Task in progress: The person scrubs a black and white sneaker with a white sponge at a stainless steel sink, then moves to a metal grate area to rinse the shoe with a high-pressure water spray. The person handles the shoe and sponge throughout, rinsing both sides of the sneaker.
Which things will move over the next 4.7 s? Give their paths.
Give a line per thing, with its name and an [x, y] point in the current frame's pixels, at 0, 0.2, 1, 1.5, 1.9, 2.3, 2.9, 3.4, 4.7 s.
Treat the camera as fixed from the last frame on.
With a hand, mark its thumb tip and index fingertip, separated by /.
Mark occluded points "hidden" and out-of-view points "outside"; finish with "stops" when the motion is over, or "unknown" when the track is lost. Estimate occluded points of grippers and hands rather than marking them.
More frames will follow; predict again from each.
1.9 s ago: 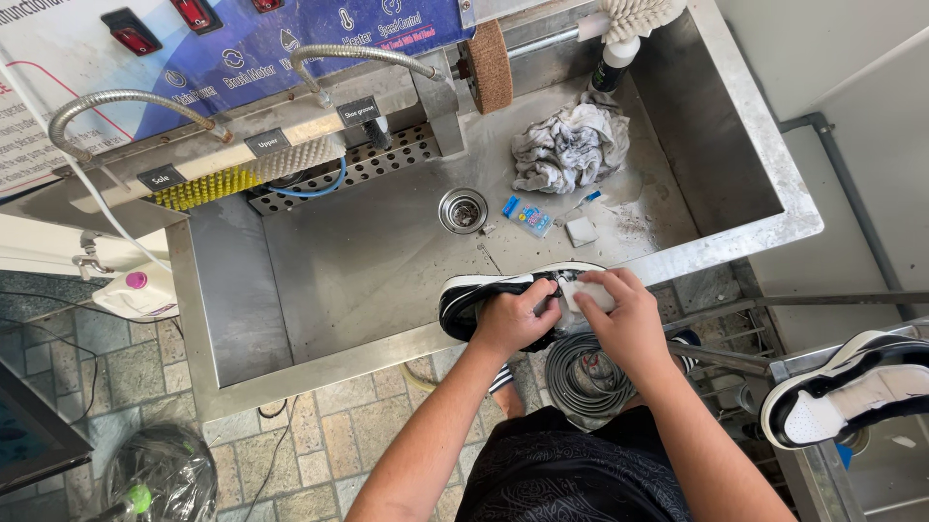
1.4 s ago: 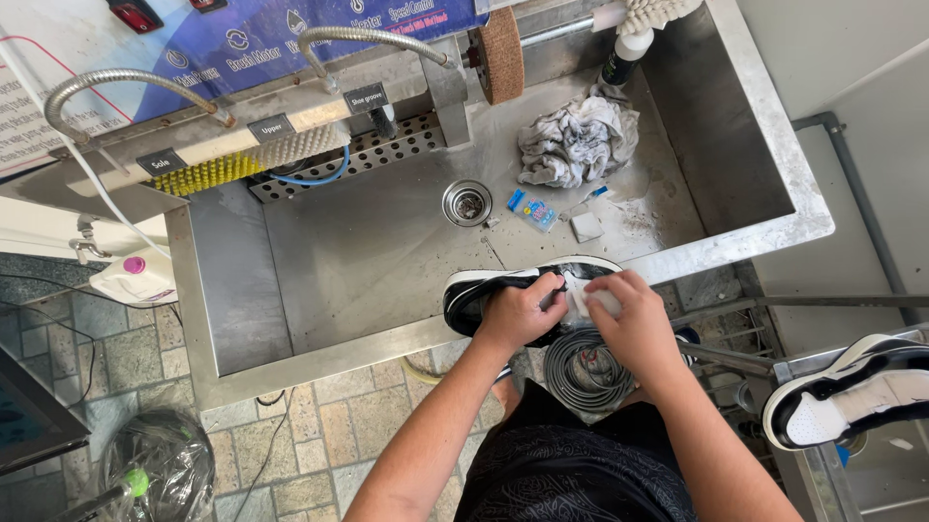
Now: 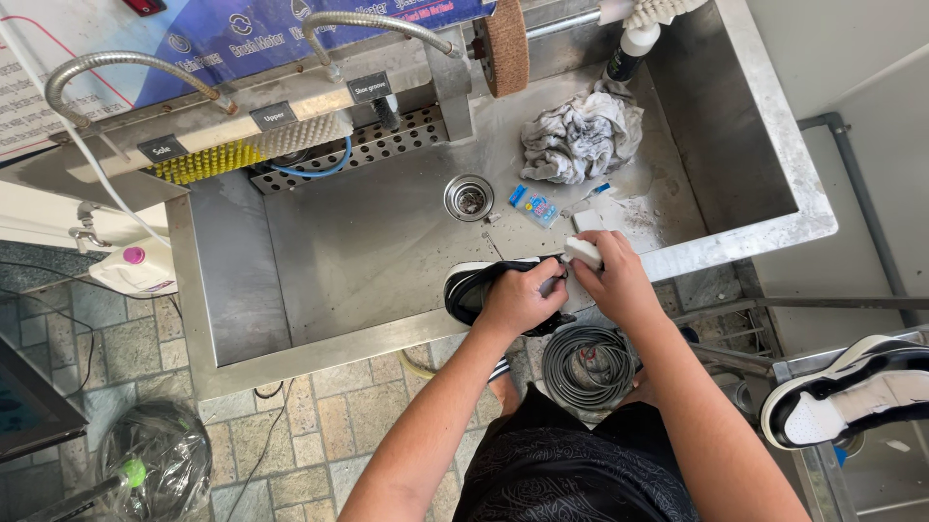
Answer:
black and white sneaker: [515, 293] [514, 291] [519, 293] [537, 293] [540, 285] [543, 280] [537, 278] stops
white sponge: [582, 252] [586, 269] [593, 253] [622, 264] [622, 275] [619, 276] [606, 278] [602, 286] [591, 309]
left hand: [564, 283]/[562, 272] [563, 283]/[559, 272] [570, 286]/[567, 278] [573, 294]/[577, 278] [582, 276]/[579, 259] [578, 278]/[579, 269] [570, 276]/[574, 271] [570, 279]/[572, 270] [563, 277]/[563, 270]
right hand: [575, 265]/[580, 240] [584, 281]/[580, 257] [580, 263]/[590, 241] [638, 255]/[636, 249] [632, 274]/[643, 260] [617, 282]/[635, 266] [597, 298]/[599, 273] [594, 301]/[592, 279] [586, 319]/[581, 296]

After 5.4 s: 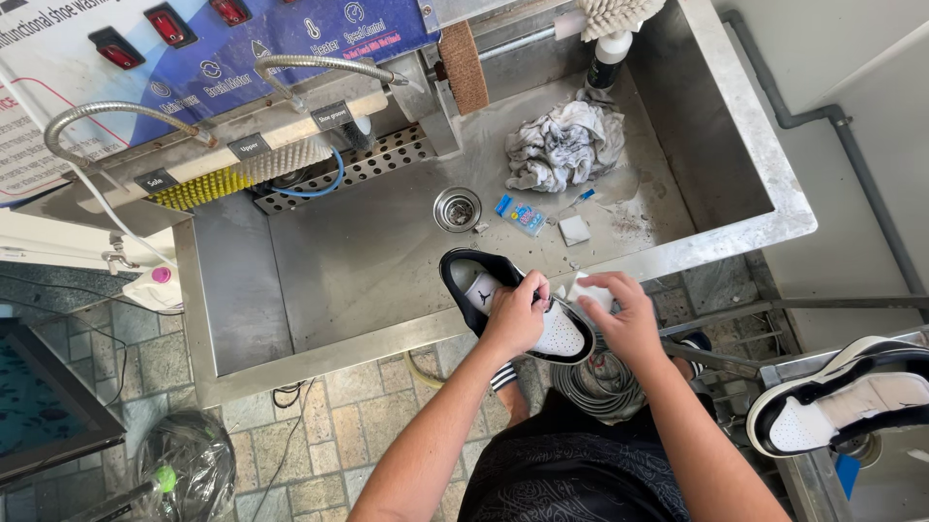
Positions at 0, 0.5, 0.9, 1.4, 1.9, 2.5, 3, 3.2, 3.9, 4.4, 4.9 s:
black and white sneaker: [515, 306] [505, 293] [507, 292] [506, 292] [511, 290] [513, 302] [531, 301] [534, 304] [548, 297] stops
white sponge: [591, 294] [574, 314] [584, 294] [556, 298] [579, 291] [589, 281] [521, 310] [529, 304] [486, 347] [495, 334] [552, 281]
left hand: [542, 302]/[543, 295] [531, 276]/[531, 271] [534, 275]/[534, 272] [537, 278]/[538, 272] [557, 295]/[544, 273] [511, 297]/[501, 291] [511, 287]/[518, 294] [517, 290]/[524, 295] [520, 285]/[529, 296] [523, 285]/[535, 295] [489, 311]/[509, 305]
right hand: [581, 302]/[583, 283] [569, 327]/[565, 305] [572, 313]/[568, 293] [560, 313]/[557, 294] [572, 308]/[571, 287] [574, 290]/[588, 269] [514, 335]/[518, 310] [525, 327]/[523, 304] [493, 364]/[486, 348] [501, 358]/[492, 339] [543, 296]/[548, 275]

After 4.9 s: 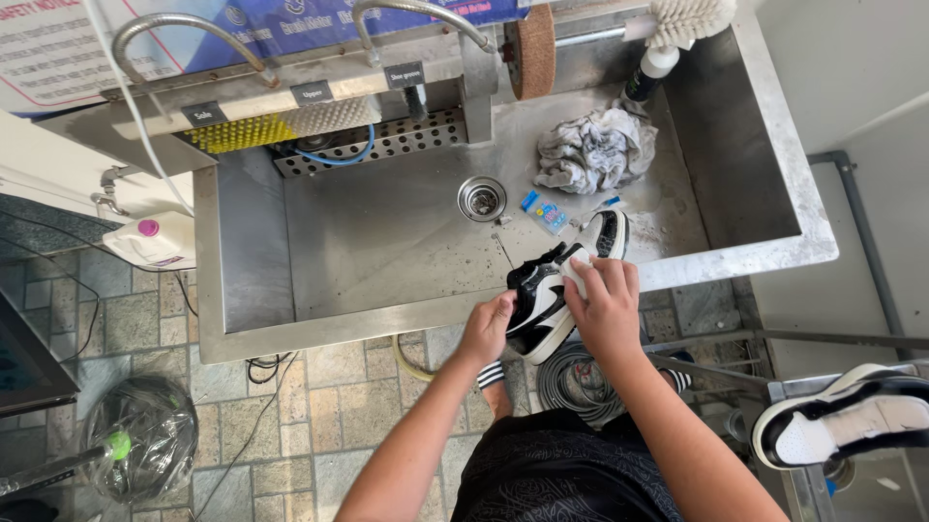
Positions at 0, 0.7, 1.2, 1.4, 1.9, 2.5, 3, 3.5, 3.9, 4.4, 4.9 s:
black and white sneaker: [563, 284] [560, 260] [567, 261] [568, 265] [534, 267] [511, 272] [538, 268] [530, 274] [519, 281] [522, 286] [542, 287]
white sponge: [576, 267] [522, 314] [556, 288] [586, 253] [549, 289] [553, 259] [610, 255] [593, 220] [573, 245] [566, 252] [516, 271]
left hand: [505, 296]/[520, 293] [487, 279]/[526, 276] [501, 273]/[535, 279] [504, 264]/[538, 278] [475, 259]/[531, 240] [541, 239]/[511, 238] [535, 295]/[528, 269] [523, 260]/[522, 264] [514, 241]/[509, 269] [518, 244]/[505, 274] [504, 231]/[514, 272]
right hand: [566, 282]/[573, 261] [526, 330]/[522, 313] [554, 298]/[557, 290] [580, 259]/[582, 244] [544, 291]/[545, 272] [532, 328]/[552, 266] [569, 307]/[590, 236] [588, 248]/[584, 213] [564, 261]/[577, 241] [552, 269]/[558, 261] [518, 294]/[521, 283]

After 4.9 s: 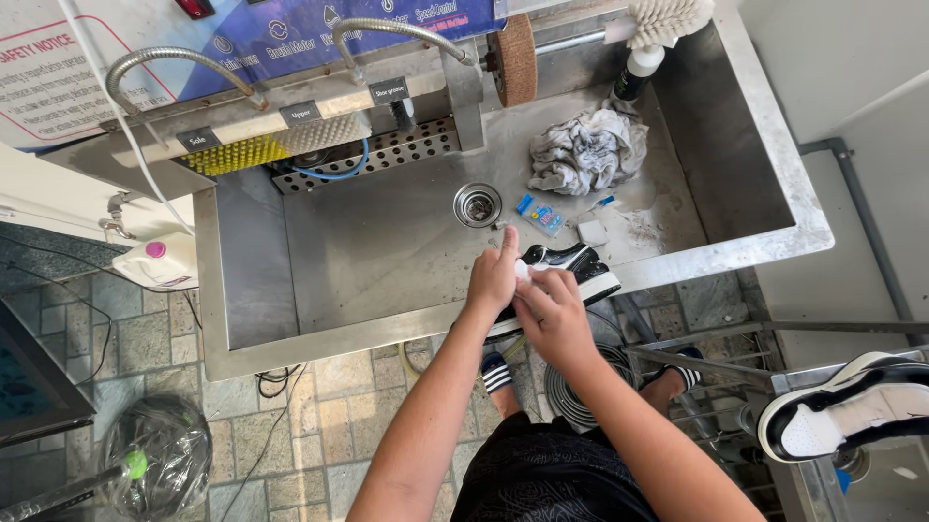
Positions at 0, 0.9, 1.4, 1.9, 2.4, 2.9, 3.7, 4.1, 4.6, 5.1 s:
black and white sneaker: [549, 287] [539, 291] [538, 289] [515, 272] [520, 277] [525, 276] [532, 297] [527, 294] [542, 292] [526, 277]
white sponge: [523, 273] [510, 294] [509, 291] [575, 267] [536, 308] [550, 303] [538, 292] [566, 275] [599, 250] [614, 266]
left hand: [510, 232]/[520, 272] [467, 223]/[527, 254] [509, 231]/[522, 255] [527, 236]/[516, 248] [526, 246]/[521, 264] [536, 248]/[527, 265] [531, 258]/[536, 271] [548, 295]/[541, 269] [547, 305]/[561, 257] [527, 311]/[555, 304]
right hand: [524, 295]/[527, 284] [530, 316]/[505, 302] [540, 311]/[510, 299] [561, 282]/[572, 261] [534, 321]/[539, 301] [540, 309]/[554, 292] [553, 313]/[547, 294] [566, 292]/[570, 270] [606, 256]/[604, 250] [618, 272]/[615, 262]

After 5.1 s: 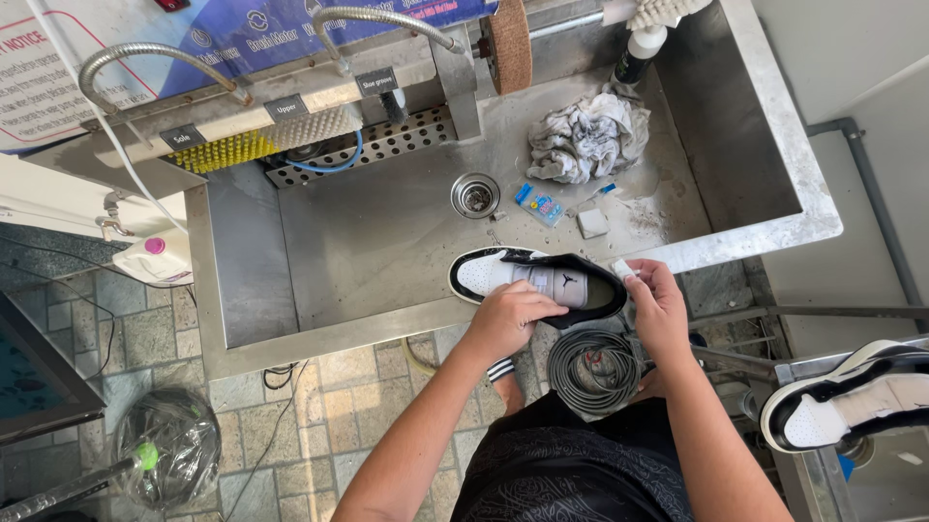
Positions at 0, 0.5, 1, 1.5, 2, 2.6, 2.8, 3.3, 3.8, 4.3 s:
black and white sneaker: [537, 283] [529, 292] [492, 291] [512, 296] [784, 373] outside outside outside outside outside
black and white sneaker: [851, 397] [851, 397] [851, 397] [851, 397] [851, 397] [851, 397] outside outside outside outside
white sponge: [624, 271] [619, 274] [621, 273] [799, 407] [821, 342] [859, 363] [859, 363] [859, 363] hidden hidden
left hand: [537, 316]/[566, 310] [472, 289]/[470, 273] [502, 294]/[476, 268] [498, 266]/[490, 258] [767, 331]/[736, 331] [928, 380]/[926, 322] [854, 342]/[819, 271] [823, 415]/[846, 355] outside outside
right hand: [629, 278]/[626, 268] [601, 291]/[622, 262] [619, 285]/[623, 270] [834, 424]/[856, 428] [919, 399]/outside outside/[896, 508] outside outside outside outside

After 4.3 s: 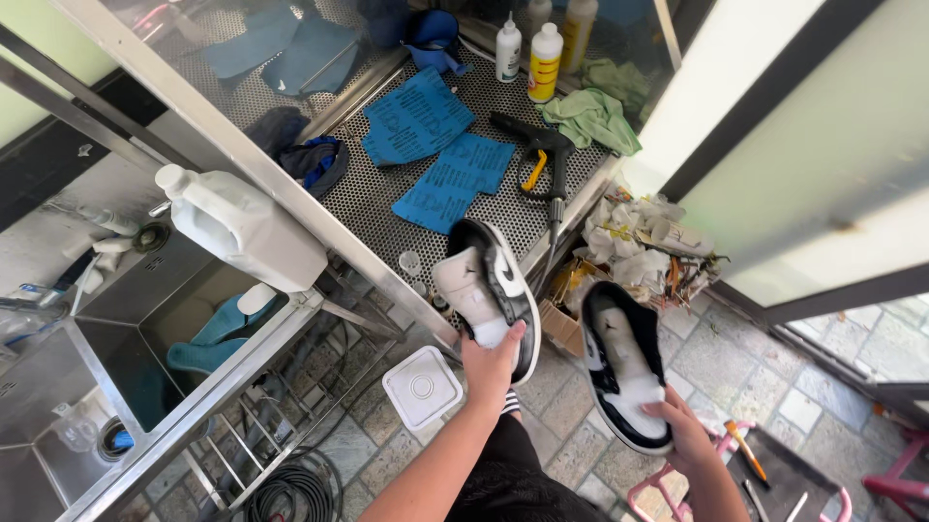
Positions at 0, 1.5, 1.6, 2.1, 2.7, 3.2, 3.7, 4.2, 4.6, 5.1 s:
black and white sneaker: [627, 368] [512, 172] [512, 172] [512, 172] [512, 172] [512, 172] [512, 172] [512, 177] [491, 165] [482, 160]
black and white sneaker: [491, 299] [383, 185] [382, 183] [390, 152] [387, 166] stops
blue sandpaper sheets: [436, 148] [428, 91] [426, 93] [447, 34] outside [587, 13] stops
small clear bottle: [488, 211] [488, 211] [488, 211] [488, 211] [488, 211] [495, 210] [461, 210] [479, 228] [486, 235] [463, 227]
left hand: [520, 327]/[490, 311] [400, 181]/[378, 200] [401, 181]/[372, 196] [435, 160]/[413, 167] [506, 176]/[487, 180] [508, 194]/[494, 185] [473, 197]/[458, 187] [492, 212]/[475, 206] [492, 227]/[480, 225] [470, 210]/[452, 212]
right hand: [649, 410]/[640, 388] [465, 91]/[471, 84] [461, 94]/[472, 93] [469, 32]/[469, 25] outside [605, 76]/[616, 55] [570, 166]/[579, 160] [524, 163]/[528, 153] [501, 140]/[506, 145] [527, 163]/[523, 154]

